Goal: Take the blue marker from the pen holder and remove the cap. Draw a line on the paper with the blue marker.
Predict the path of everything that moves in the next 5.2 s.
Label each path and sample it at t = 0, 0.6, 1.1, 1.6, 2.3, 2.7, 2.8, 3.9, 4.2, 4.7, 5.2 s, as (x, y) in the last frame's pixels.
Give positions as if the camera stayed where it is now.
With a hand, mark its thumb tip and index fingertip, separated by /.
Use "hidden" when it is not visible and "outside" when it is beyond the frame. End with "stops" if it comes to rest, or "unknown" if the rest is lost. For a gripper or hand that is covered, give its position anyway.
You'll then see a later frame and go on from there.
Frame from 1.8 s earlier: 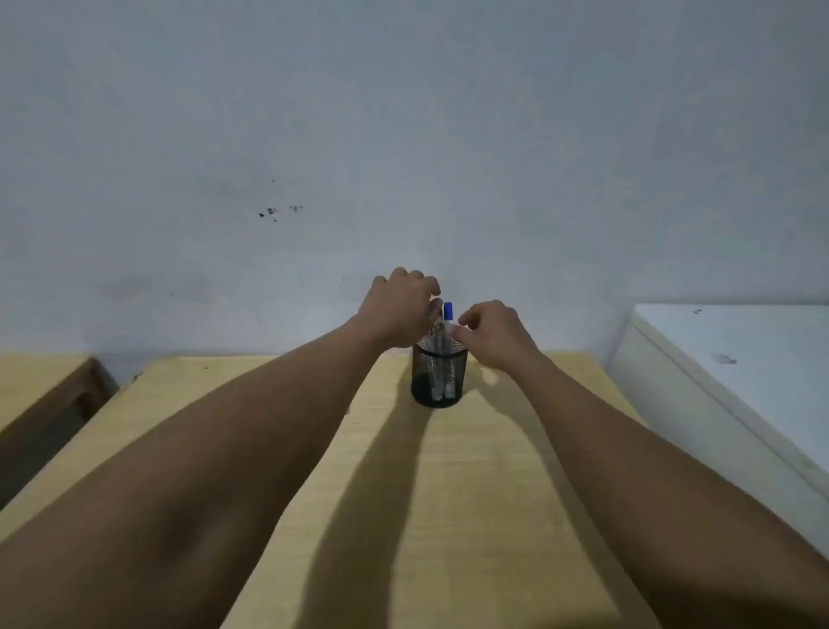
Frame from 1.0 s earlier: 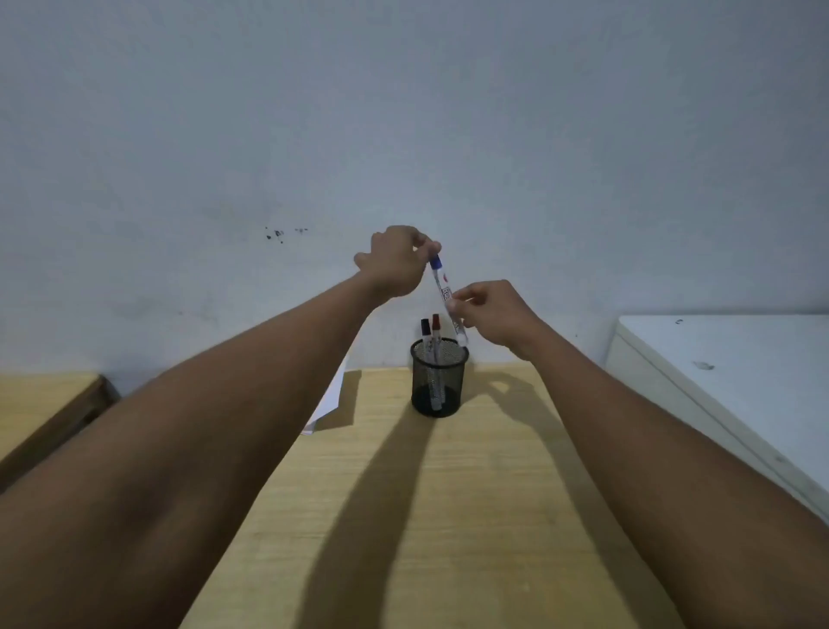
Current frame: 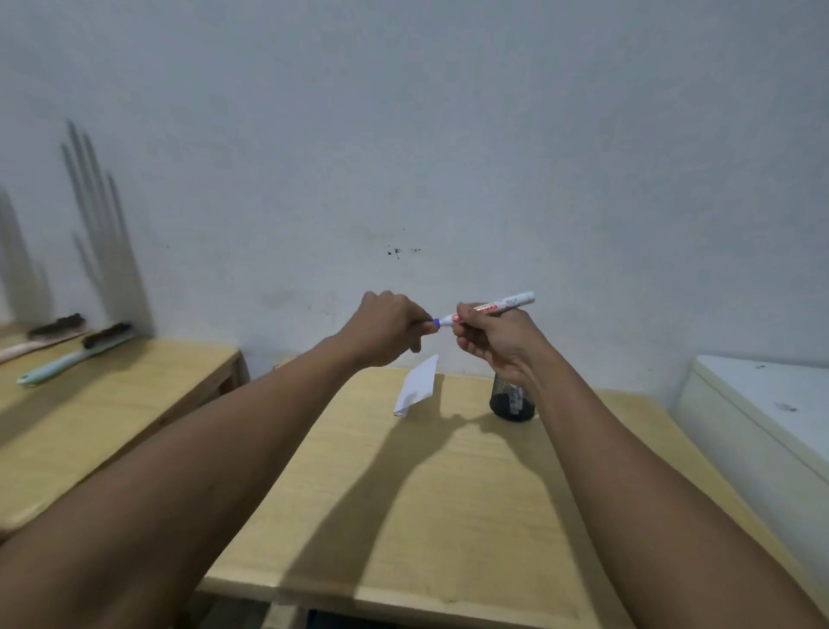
blue marker: (486, 309) (447, 323) (427, 341) (433, 352) (452, 378) (456, 377) (455, 375) (453, 377) (453, 378) (453, 379) (477, 359)
blue marker cap: (434, 323) hidden hidden hidden hidden hidden hidden hidden hidden (402, 411) (404, 417)
folded white paper: (417, 385) (417, 385) (425, 395) (419, 401) (439, 433) (437, 430) stops
left hand: (432, 319)/(428, 332) (401, 371)/(399, 373) (368, 375)/(363, 366) (392, 391)/(409, 381) (425, 433)/(418, 415) (424, 434)/(428, 415) (424, 435)/(427, 421) (430, 440)/(427, 415) (430, 440)/(427, 415) (429, 439)/(425, 416) (397, 420)/(404, 403)
right hand: (456, 309)/(456, 314) (425, 329)/(426, 333) (407, 347)/(407, 353) (413, 355)/(414, 359) (429, 382)/(430, 387) (435, 383)/(438, 389) (434, 381)/(437, 386) (434, 386)/(435, 392) (434, 387)/(430, 395) (432, 390)/(432, 400) (456, 362)/(452, 367)

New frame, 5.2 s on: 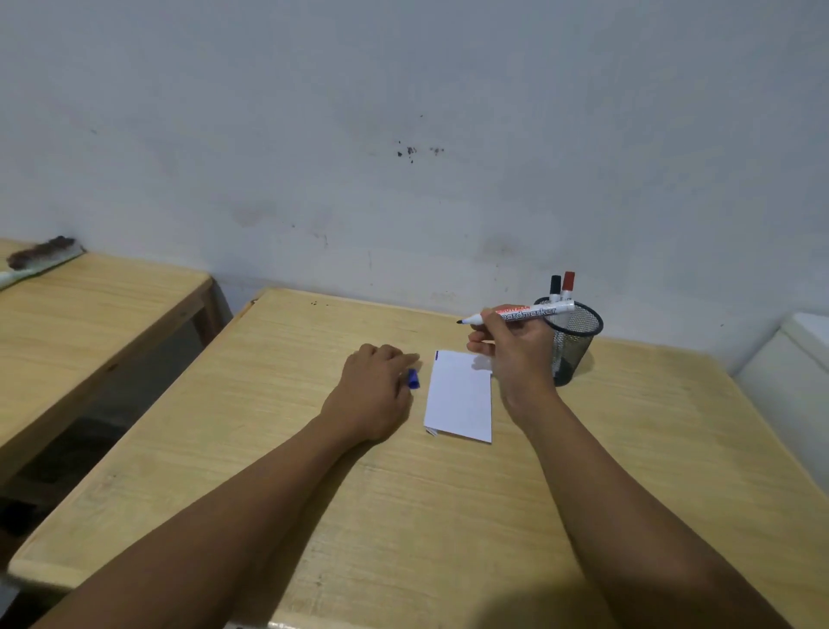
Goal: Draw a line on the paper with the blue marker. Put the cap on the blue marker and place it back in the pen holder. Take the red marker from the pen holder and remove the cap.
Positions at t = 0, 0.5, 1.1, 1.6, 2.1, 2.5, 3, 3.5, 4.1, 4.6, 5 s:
blue marker: (517, 314) (537, 322) (590, 286) (635, 257) (616, 265) (596, 297) (571, 328) (563, 330) stops
blue marker cap: (413, 379) (413, 376) (505, 306) (548, 266) (617, 235) (603, 267) (571, 283) stops
red marker: (566, 301) (566, 301) (566, 301) (566, 301) (566, 301) (566, 301) (566, 301) (576, 278) (556, 249) (570, 231) (522, 264)
red marker cap: (569, 280) (569, 280) (569, 280) (569, 280) (569, 280) (569, 280) (569, 280) (589, 235) (510, 203) (482, 254) (454, 332)
left hand: (404, 381)/(413, 358) (406, 372)/(413, 371) (507, 316)/(512, 304) (567, 272)/(568, 257) (616, 247)/(608, 227) (582, 322)/(540, 283) (581, 328)/(541, 276) (571, 285)/(546, 245) (508, 180)/(515, 193) (499, 269)/(485, 251) (455, 299)/(444, 322)
right hand: (485, 313)/(479, 320) (503, 327)/(500, 334) (543, 296)/(538, 299) (611, 250)/(646, 256) (609, 259)/(615, 254) (594, 293)/(614, 241) (571, 281)/(575, 273) (581, 245)/(585, 242) (534, 262)/(550, 241) (514, 232)/(509, 240) (480, 275)/(478, 278)

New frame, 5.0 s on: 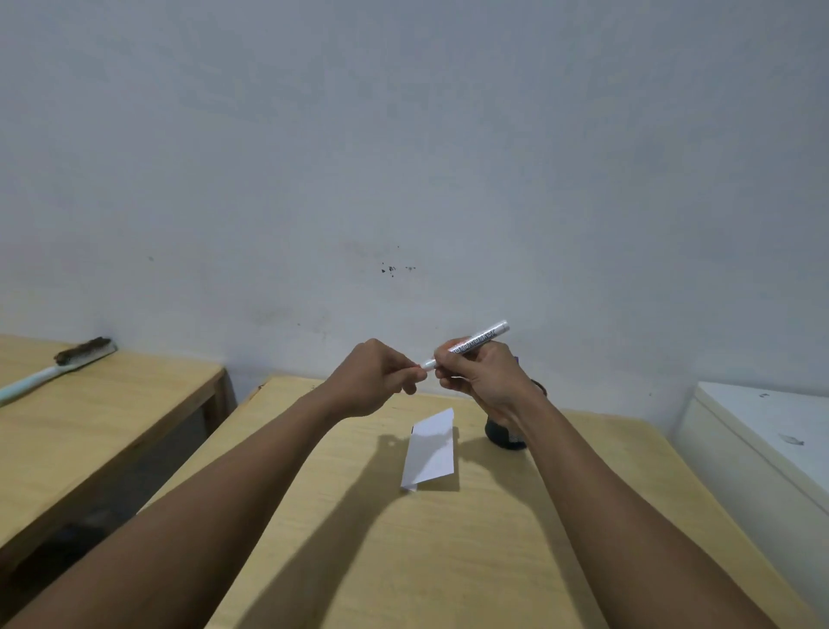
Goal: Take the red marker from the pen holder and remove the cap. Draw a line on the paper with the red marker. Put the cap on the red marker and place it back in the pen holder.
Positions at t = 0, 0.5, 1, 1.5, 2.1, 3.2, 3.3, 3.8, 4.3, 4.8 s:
red marker: (466, 345) (444, 385) (452, 410) (452, 408) (452, 408) (499, 349) (511, 339) (559, 321) (529, 350) (543, 342)
red marker cap: (423, 397) (411, 453) (410, 460) (410, 461) (411, 461) (428, 386) (440, 368) (497, 343) (509, 327) (548, 310)
left hand: (422, 371)/(415, 389) (414, 456)/(413, 457) (412, 462)/(415, 453) (413, 462)/(414, 450) (412, 462)/(411, 462) (438, 393)/(436, 384) (452, 376)/(446, 366) (508, 350)/(497, 340) (524, 333)/(509, 323) (540, 307)/(526, 304)
right hand: (439, 353)/(437, 356) (415, 379)/(420, 391) (424, 415)/(426, 418) (426, 410)/(428, 428) (425, 409)/(427, 427) (471, 346)/(469, 349) (481, 335)/(477, 341) (513, 322)/(508, 338) (527, 327)/(588, 304) (535, 337)/(548, 323)

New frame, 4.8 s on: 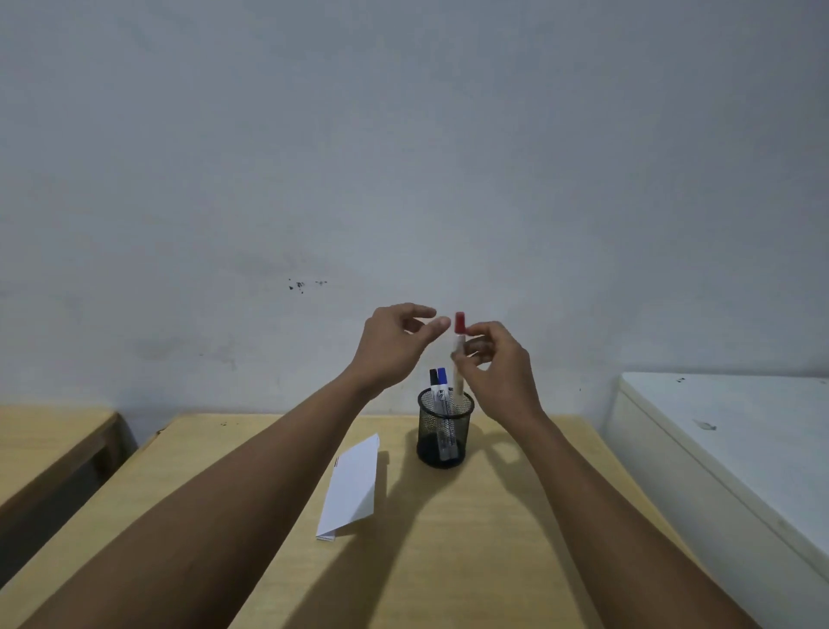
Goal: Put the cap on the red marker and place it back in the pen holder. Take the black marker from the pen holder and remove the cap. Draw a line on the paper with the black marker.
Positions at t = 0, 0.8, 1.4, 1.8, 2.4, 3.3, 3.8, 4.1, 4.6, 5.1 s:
red marker: (459, 355) (454, 407) (447, 408) stops
red marker cap: (460, 322) (452, 372) (441, 373) stops
black marker: (439, 414) (438, 409) (435, 309) (437, 311) (395, 341) (382, 369) (374, 412) (383, 433) stops
black marker cap: (434, 376) (434, 371) (385, 298) (374, 329) (334, 362) (310, 411) (339, 502) stops
left hand: (449, 319)/(438, 316) (432, 373)/(430, 367) (392, 299)/(388, 293) (388, 344)/(378, 327) (335, 362)/(331, 380) (311, 398)/(308, 438) (339, 500)/(336, 508) stops
right hand: (450, 351)/(463, 334) (457, 375)/(450, 357) (450, 313)/(453, 309) (397, 311)/(396, 319) (359, 339)/(355, 355) (356, 370)/(353, 376) (338, 411)/(348, 418) (351, 432)/(350, 439) (349, 443)/(351, 453) (348, 441)/(351, 457)

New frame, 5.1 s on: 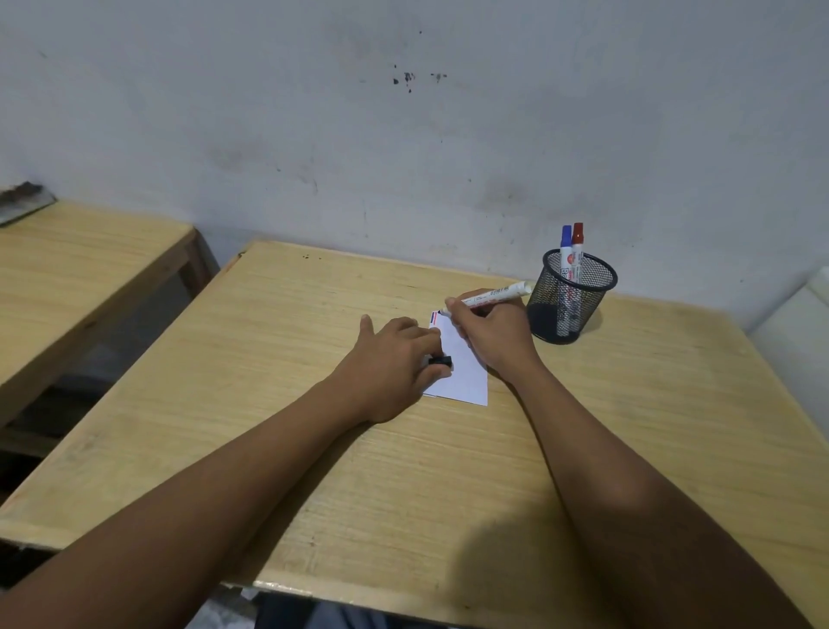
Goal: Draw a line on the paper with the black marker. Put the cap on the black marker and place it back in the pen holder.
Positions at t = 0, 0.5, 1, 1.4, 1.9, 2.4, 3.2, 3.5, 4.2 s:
black marker: (487, 298) (486, 300) (496, 299) (556, 253) (762, 148) (816, 148) (663, 205) (636, 231) (593, 279)
black marker cap: (440, 361) (441, 361) (440, 362) (447, 320) (557, 181) (596, 174) (655, 154) (640, 190) (586, 235)
left hand: (446, 363)/(440, 366) (445, 362)/(440, 361) (445, 364)/(438, 362) (457, 324)/(453, 325) (568, 194)/(567, 180) (619, 184)/(611, 169) (652, 177)/(616, 164) (585, 270)/(564, 248) (575, 285)/(559, 261)
right hand: (451, 298)/(454, 316) (451, 302)/(455, 321) (458, 298)/(459, 310) (500, 251)/(502, 251) (624, 149)/(604, 179) (667, 110)/(634, 186) (639, 194)/(659, 167) (622, 223)/(643, 169) (605, 242)/(598, 208)

